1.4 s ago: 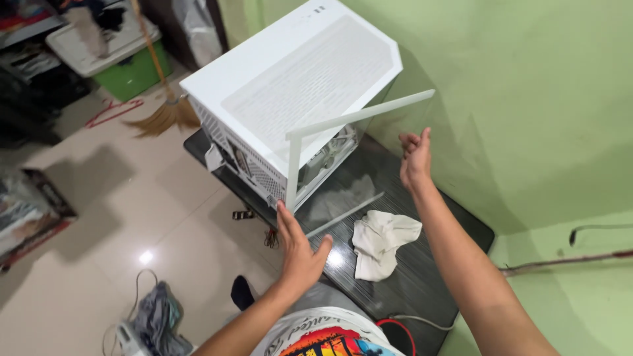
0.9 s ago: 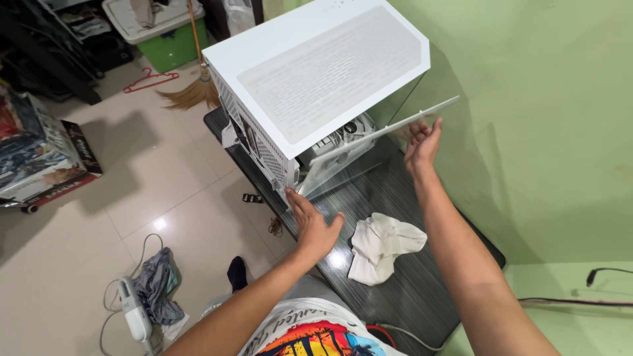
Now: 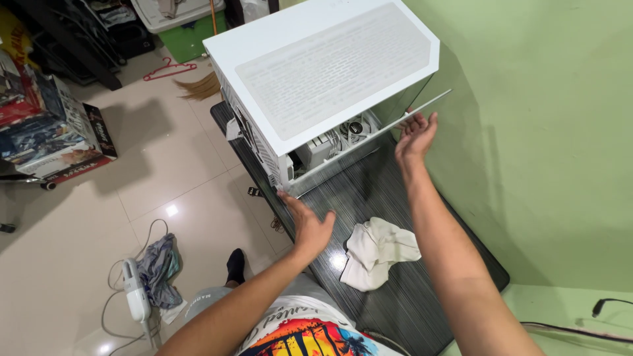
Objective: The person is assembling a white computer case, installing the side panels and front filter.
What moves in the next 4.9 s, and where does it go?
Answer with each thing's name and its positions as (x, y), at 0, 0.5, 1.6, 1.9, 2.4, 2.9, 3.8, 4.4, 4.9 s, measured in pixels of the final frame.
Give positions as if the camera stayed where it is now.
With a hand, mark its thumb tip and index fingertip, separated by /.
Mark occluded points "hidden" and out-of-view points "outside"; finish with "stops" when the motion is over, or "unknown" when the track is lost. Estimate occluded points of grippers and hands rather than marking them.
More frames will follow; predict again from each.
white-framed glass side panel: (358, 153) (356, 139) (357, 139) (362, 136) (343, 131) hidden hidden hidden hidden
white cleaning cloth: (376, 253) (376, 253) (376, 253) (376, 253) (376, 253) (357, 220) (221, 87) (254, 88) (257, 90)
left hand: (333, 211)/(285, 194) (333, 203)/(282, 186) (300, 152)/(297, 139) (301, 154)/(300, 137) (262, 80)/(261, 62) (222, 24)/(226, 13) (207, 74)/(220, 71) (278, 63)/(285, 66) (375, 0)/(382, 1)
right hand: (439, 115)/(415, 113) (426, 107)/(415, 101) (424, 84)/(423, 69) (432, 85)/(427, 72) (382, 199)/(380, 193) (366, 218)/(384, 218) (215, 104)/(224, 104) (282, 170)/(300, 178) (296, 132)/(320, 139)

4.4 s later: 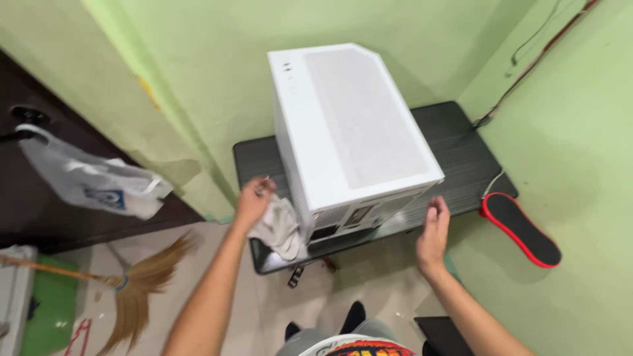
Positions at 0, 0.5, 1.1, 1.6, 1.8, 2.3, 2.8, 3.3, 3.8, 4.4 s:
white computer case: (351, 141) (350, 148) (339, 134) (409, 114) (424, 116) stops
gray network cable: (493, 183) (493, 183) (493, 183) (493, 183) (493, 183) (493, 183) (486, 175) (478, 167) (485, 164) (486, 162)
left hand: (271, 187)/(270, 182) (270, 68)/(262, 64) (270, 69)/(270, 52) (328, 106)/(309, 92) (369, 141)/(345, 135) (363, 142)/(340, 141) (406, 128)/(406, 101) (543, 114)/(539, 100) (535, 113)/(533, 95) (534, 111)/(531, 90)
right hand: (431, 209)/(430, 199) (443, 172)/(439, 160) (445, 164)/(446, 162) (512, 83)/(497, 86) (500, 52)/(478, 63) (510, 49)/(480, 61) (492, 167)/(483, 162) (497, 160)/(491, 160) (483, 150)/(479, 150) (482, 148)/(477, 145)

